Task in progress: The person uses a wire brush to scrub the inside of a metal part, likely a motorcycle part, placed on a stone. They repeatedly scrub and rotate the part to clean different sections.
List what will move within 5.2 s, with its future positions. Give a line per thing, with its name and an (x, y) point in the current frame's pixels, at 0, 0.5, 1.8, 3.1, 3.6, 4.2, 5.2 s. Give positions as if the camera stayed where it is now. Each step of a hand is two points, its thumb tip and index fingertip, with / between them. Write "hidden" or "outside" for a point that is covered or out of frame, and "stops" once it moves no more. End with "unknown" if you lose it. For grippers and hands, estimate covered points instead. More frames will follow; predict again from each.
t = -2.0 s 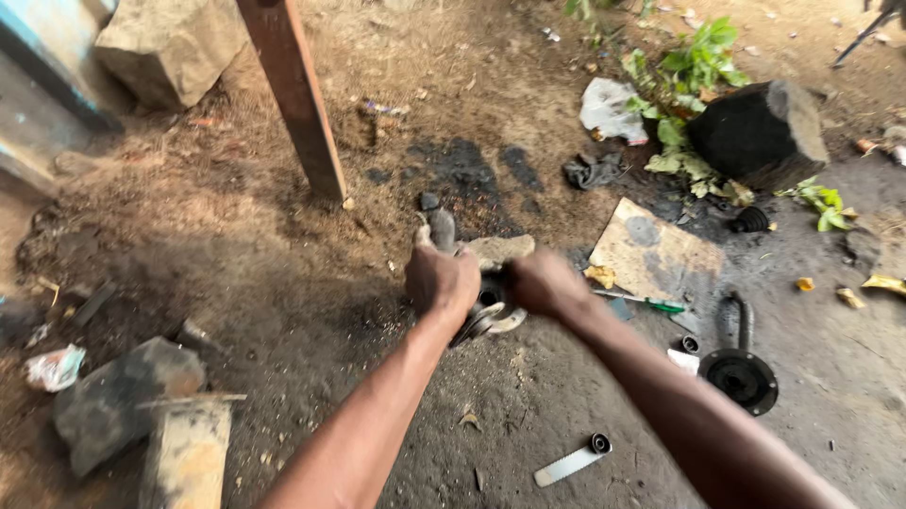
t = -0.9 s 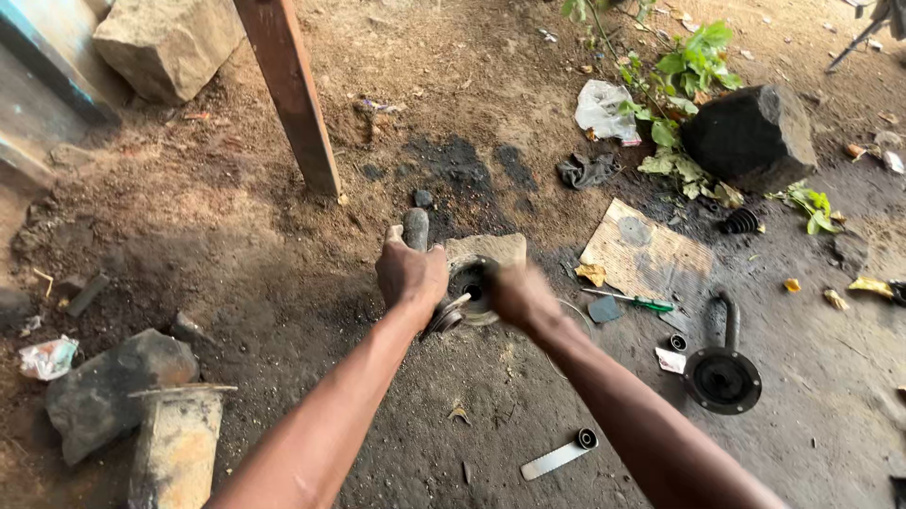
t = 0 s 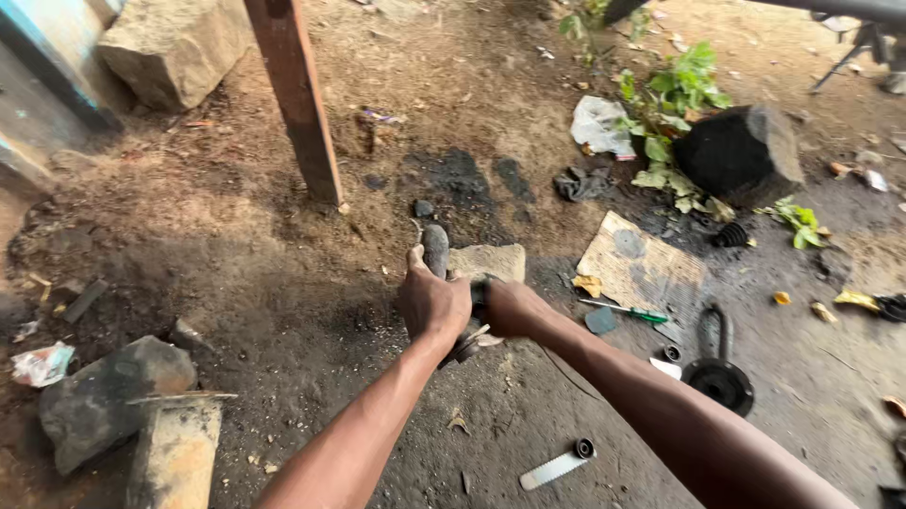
thin wire cable: (563, 372) (525, 322) (561, 348) (514, 302) (481, 300) (474, 282) (511, 300)
left hand: (455, 283)/(420, 252) (452, 292)/(426, 257) (445, 279)/(418, 261) (434, 276)/(412, 259) (441, 264)/(415, 249) (446, 275)/(416, 245) (436, 274)/(417, 258)
right hand: (491, 302)/(482, 296) (525, 342)/(515, 325) (502, 312)/(483, 305) (516, 303)/(503, 302) (486, 302)/(492, 302) (483, 281)/(491, 288) (518, 303)/(514, 303)

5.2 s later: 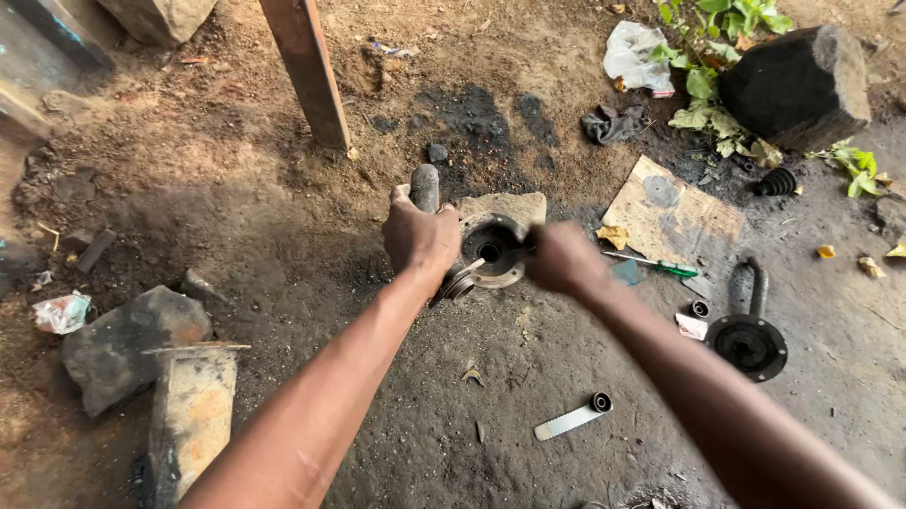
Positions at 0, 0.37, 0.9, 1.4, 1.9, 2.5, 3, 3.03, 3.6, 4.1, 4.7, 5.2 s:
flanged metal part with pipe: (481, 250) (473, 255) (469, 254) (473, 266) (480, 274) (487, 274) (483, 260) (483, 261) (472, 246) (475, 247) (485, 252) (483, 250)
thin wire cable: (521, 249) (502, 253) (506, 227) (522, 241) (511, 269) (513, 278) (525, 242) (516, 248) (490, 244) (489, 230) (544, 263) (538, 263)
left hand: (442, 219)/(421, 202) (438, 215)/(407, 195) (446, 213)/(410, 203) (440, 248)/(409, 211) (448, 256)/(426, 198) (460, 258)/(430, 201) (454, 224)/(426, 189) (454, 221)/(428, 186) (438, 220)/(411, 185) (454, 198)/(433, 179) (453, 213)/(428, 186) (452, 211)/(429, 190)
right hand: (528, 252)/(524, 252) (517, 258)/(515, 255) (494, 240)/(502, 238) (536, 253)/(530, 258) (526, 277)/(517, 283) (524, 277)/(522, 284) (532, 241)/(518, 233) (514, 244)/(499, 235) (509, 242)/(510, 245) (491, 249)/(490, 239) (538, 288)/(556, 259) (559, 283)/(546, 256)

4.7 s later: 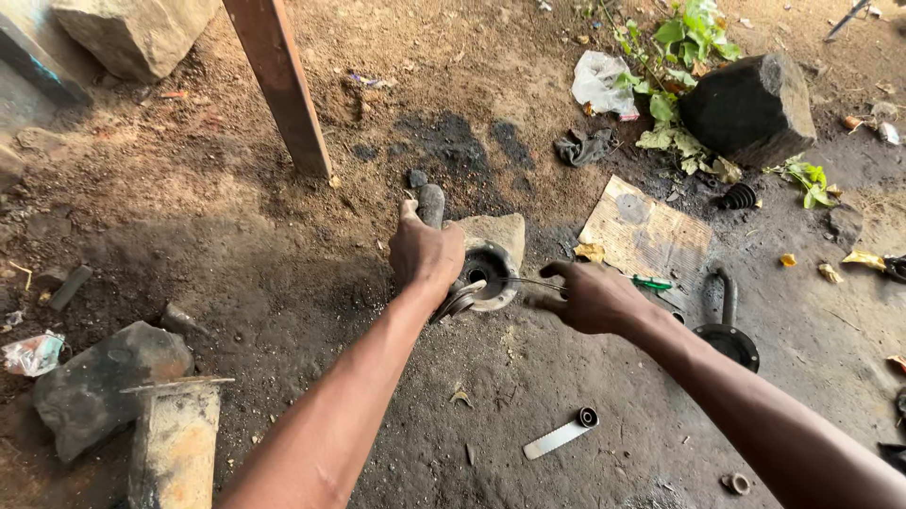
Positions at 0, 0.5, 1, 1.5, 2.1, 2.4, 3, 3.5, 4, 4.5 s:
thin wire cable: (532, 281) (527, 282) (527, 280) (517, 279) (476, 290) (486, 259) (486, 262) (503, 219) (523, 256) (501, 254)
left hand: (442, 238)/(416, 212) (440, 236)/(417, 216) (432, 237)/(414, 215) stops
right hand: (528, 307)/(545, 278) (548, 301)/(534, 275) (545, 285)/(528, 284) (517, 300)/(532, 267) (486, 307)/(479, 296) (498, 283)/(509, 286) (491, 253)/(480, 251) (525, 240)/(509, 234) (546, 240)/(520, 227) (504, 244)/(483, 229)

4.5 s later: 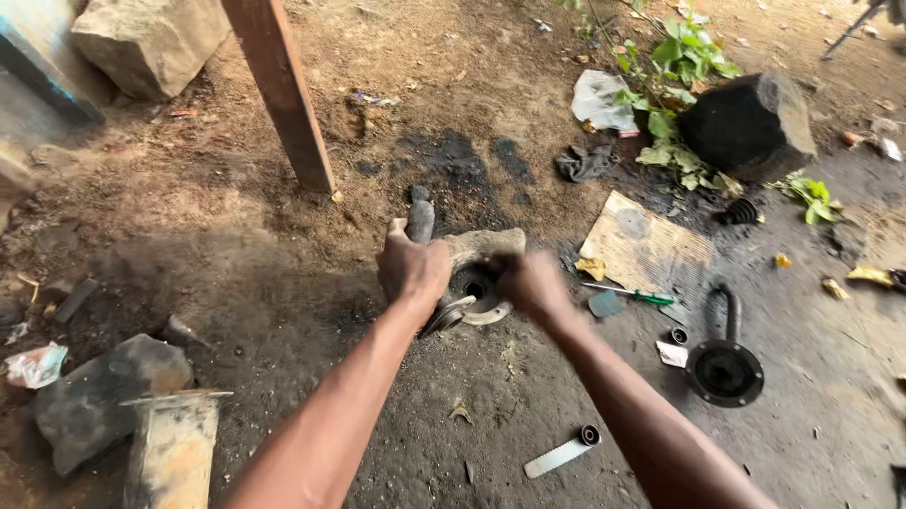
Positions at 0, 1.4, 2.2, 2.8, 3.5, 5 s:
thin wire cable: (503, 269) (478, 280) (513, 263) (518, 289) (498, 280) (478, 278)
right hand: (505, 259)/(484, 244) (509, 271)/(508, 255) (514, 266)/(505, 247) (528, 266)/(520, 268) (513, 268)/(511, 276) (526, 249)/(525, 244)

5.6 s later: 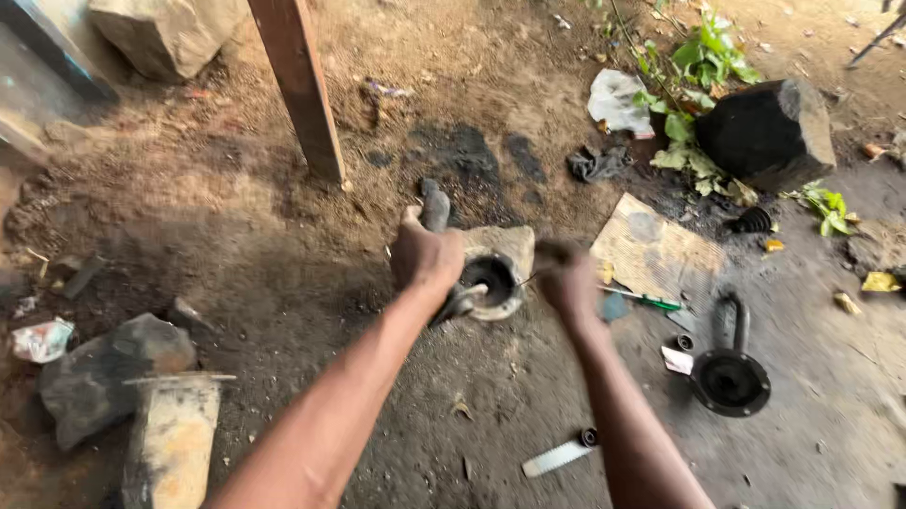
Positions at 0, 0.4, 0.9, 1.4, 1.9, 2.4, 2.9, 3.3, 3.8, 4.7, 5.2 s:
thin wire cable: (531, 277) (534, 271) (504, 254) (508, 256) (521, 273) (519, 285) (512, 278) (538, 272) (501, 278) (512, 289) (498, 279)
right hand: (556, 251)/(541, 253) (542, 258)/(523, 254) (513, 267)/(517, 264) (525, 260)/(495, 251) (525, 254)/(518, 269) (510, 270)/(524, 267) (519, 255)/(527, 268) (536, 236)/(534, 246) (528, 258)/(525, 268) (557, 249)/(554, 263) (565, 242)/(555, 250)

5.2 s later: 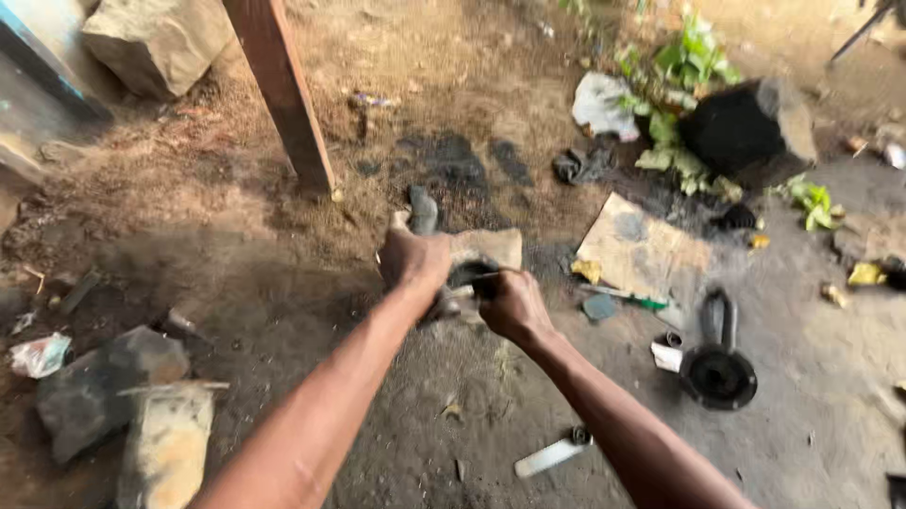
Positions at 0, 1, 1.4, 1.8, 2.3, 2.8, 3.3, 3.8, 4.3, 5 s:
thin wire cable: (481, 277) (492, 281) (556, 263) (600, 235) (588, 108) (647, 316) (595, 373) (676, 327) (718, 338) (702, 311)
left hand: (439, 239)/(421, 233) (439, 247)/(422, 237) (427, 248)/(414, 239) (428, 256)/(407, 230) (429, 260)/(402, 232) (427, 252)/(413, 248) (424, 250)/(402, 233) (434, 244)/(410, 237) (452, 247)/(419, 209) (446, 232)/(422, 204)
right hand: (545, 239)/(536, 248) (549, 234)/(542, 223) (586, 200)/(582, 184) (621, 159)/(612, 139) (760, 114)/(748, 86) (741, 237)/(755, 169) (544, 336)/(571, 264) (543, 389)/(545, 368) (551, 268)/(551, 267) (532, 327)/(534, 332)

